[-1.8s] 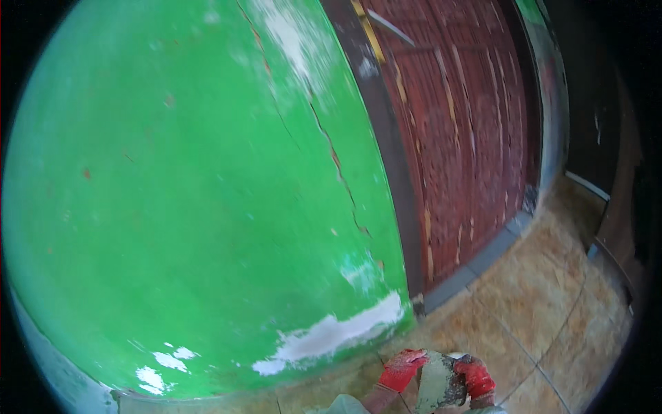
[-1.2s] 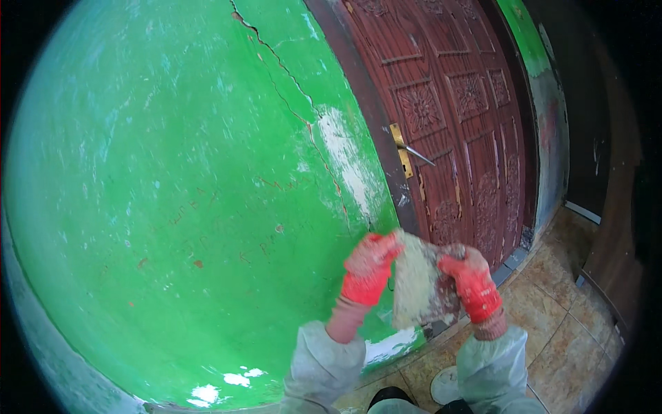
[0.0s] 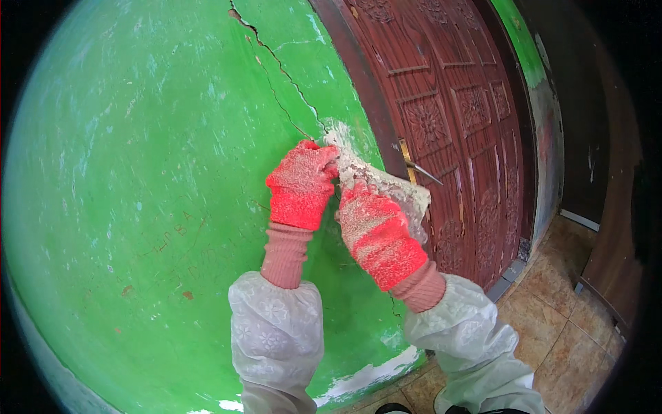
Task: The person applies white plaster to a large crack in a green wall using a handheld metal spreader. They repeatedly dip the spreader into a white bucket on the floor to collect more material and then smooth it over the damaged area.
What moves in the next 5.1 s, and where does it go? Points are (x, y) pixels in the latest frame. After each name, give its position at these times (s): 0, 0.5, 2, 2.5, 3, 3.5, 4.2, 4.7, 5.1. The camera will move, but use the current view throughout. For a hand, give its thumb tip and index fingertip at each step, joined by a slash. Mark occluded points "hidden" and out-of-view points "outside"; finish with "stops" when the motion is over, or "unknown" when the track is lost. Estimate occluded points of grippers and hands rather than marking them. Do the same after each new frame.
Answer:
plaster-coated metal spreader: (388, 197) (399, 192) (394, 175) (397, 170) (390, 170) (391, 176) (397, 200) (369, 184) (379, 198)
left hand: (332, 171)/(334, 155) (333, 170)/(335, 156) (317, 182)/(325, 163) (316, 201)/(330, 176) (312, 203)/(323, 172) (318, 198)/(329, 170) (327, 227)/(340, 197) (335, 188)/(341, 153) (329, 200)/(339, 168)
right hand: (348, 207)/(358, 185) (370, 211)/(372, 194) (364, 199)/(362, 175) (367, 195)/(367, 174) (361, 195)/(360, 173) (364, 200)/(359, 178) (380, 217)/(371, 202) (381, 156)/(381, 156) (381, 173)/(388, 170)

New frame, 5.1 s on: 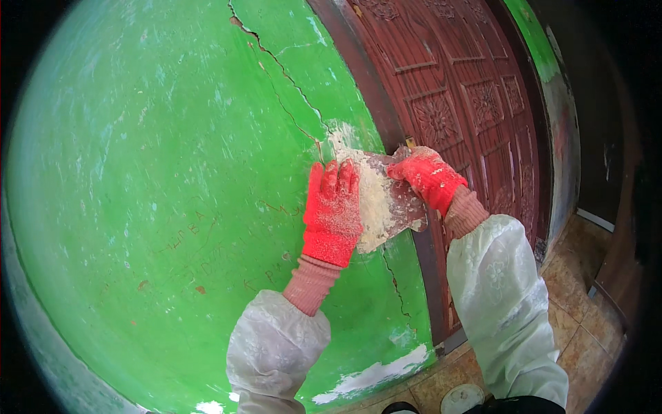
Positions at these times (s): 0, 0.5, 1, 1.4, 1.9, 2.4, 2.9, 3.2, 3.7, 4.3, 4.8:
plaster-coated metal spreader: (385, 197) (372, 150) (401, 159) (401, 150) (411, 146) (398, 182) (402, 161) (404, 145) (402, 193) (400, 181) (397, 155)
left hand: (334, 200)/(344, 168) (336, 211)/(350, 167) (301, 187)/(314, 153) (303, 187)/(315, 156) (304, 186)/(314, 157) (302, 188)/(314, 159) (314, 191)/(333, 162) (317, 191)/(336, 161) (325, 192)/(331, 161) unknown
right hand: (386, 172)/(394, 168) (391, 162)/(384, 149) (374, 188)/(369, 171) (373, 179)/(368, 164) (384, 187)/(376, 170) (376, 212)/(366, 185) (373, 202)/(367, 176) (378, 201)/(371, 173) (356, 205)/(364, 184) (379, 218)/(366, 191) (378, 202)/(367, 180)

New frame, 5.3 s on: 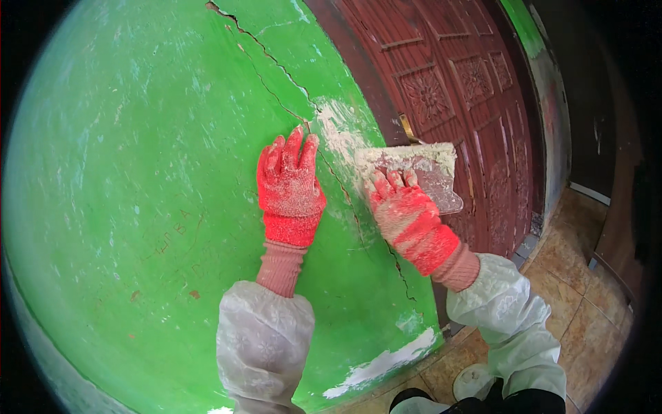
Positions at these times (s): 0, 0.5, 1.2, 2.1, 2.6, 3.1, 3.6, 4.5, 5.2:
plaster-coated metal spreader: (411, 176) (396, 163) (374, 172) (417, 205) (520, 289) (507, 383) (498, 390) (483, 397) (487, 374)
left hand: (301, 173)/(311, 139) (301, 173)/(309, 138) (300, 170)/(304, 137) (300, 168)/(306, 135) (413, 318)/(415, 308) (447, 398)/(446, 391) (454, 393)/(448, 386) (454, 392)/(450, 384) (474, 380)/(478, 373)
right hand: (380, 201)/(372, 179) (364, 201)/(355, 173) (387, 141)/(376, 136) (450, 177)/(437, 175) (549, 272)/(542, 279) (514, 372)/(513, 371) (501, 380)/(503, 379) (489, 388)/(492, 385) (496, 377)/(494, 373)

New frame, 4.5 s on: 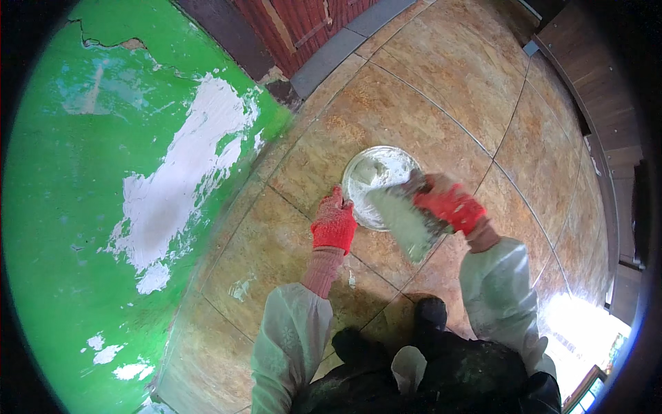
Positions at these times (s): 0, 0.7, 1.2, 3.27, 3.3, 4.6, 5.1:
plaster-coated metal spreader: (410, 215) (401, 169) (391, 175) (392, 121) (385, 95) hidden hidden
left hand: (349, 206)/(336, 191) (377, 181)/(380, 167) (377, 180)/(381, 167) (286, 143)/(282, 129) (261, 135)/(257, 119) unknown
right hand: (416, 198)/(417, 190) (424, 176)/(418, 168) (405, 181)/(405, 178) (431, 106)/(417, 108) (433, 79)/(419, 84) unknown

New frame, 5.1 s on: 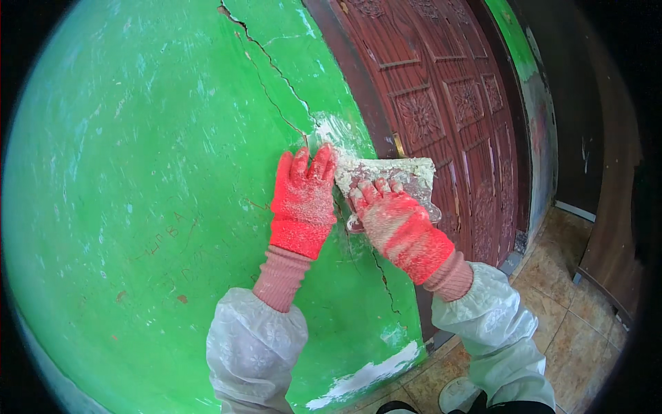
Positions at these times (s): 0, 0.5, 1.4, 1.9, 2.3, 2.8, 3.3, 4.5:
plaster-coated metal spreader: (389, 184) (369, 165) (377, 161) (387, 156) (389, 171) (378, 174) (395, 169) (396, 158)
left hand: (331, 202)/(330, 153) (327, 190)/(330, 158) (302, 162)/(301, 136) (334, 177)/(336, 158) (347, 207)/(344, 180) (332, 196)/(335, 159) (330, 209)/(341, 177) (298, 187)/(317, 151)
right hand: (360, 221)/(361, 190) (358, 195)/(356, 163) (351, 193)/(343, 166) (353, 186)/(349, 159) (362, 213)/(357, 182) (361, 211)/(352, 178) (364, 222)/(357, 189) (374, 193)/(363, 165)

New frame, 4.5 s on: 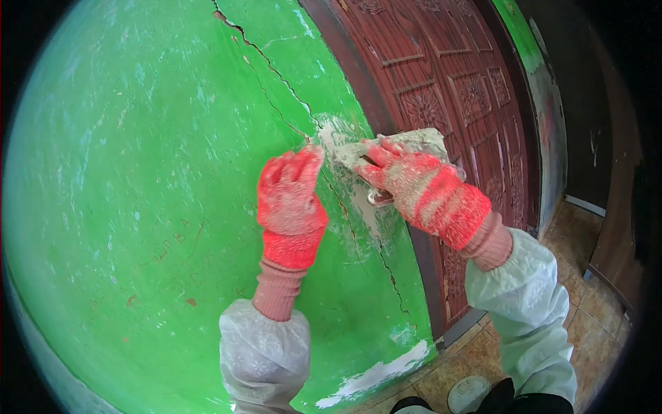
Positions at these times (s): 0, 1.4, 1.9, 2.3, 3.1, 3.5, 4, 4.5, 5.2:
plaster-coated metal spreader: (398, 157) (389, 185) (397, 198) (411, 263) (359, 153) (377, 172) (365, 141) (353, 160) (388, 139)
left hand: (299, 190)/(316, 153) (274, 190)/(291, 152) (277, 186)/(294, 153) (276, 188)/(291, 155) (282, 187)/(288, 151) (286, 186)/(293, 152) stops
right hand: (376, 194)/(364, 165) (368, 217)/(357, 196) (396, 220)/(377, 211) (425, 278)/(407, 261) (326, 180)/(326, 144) (335, 201)/(337, 164) (338, 166)/(336, 148) (370, 179)/(352, 163) (391, 134)/(380, 118)

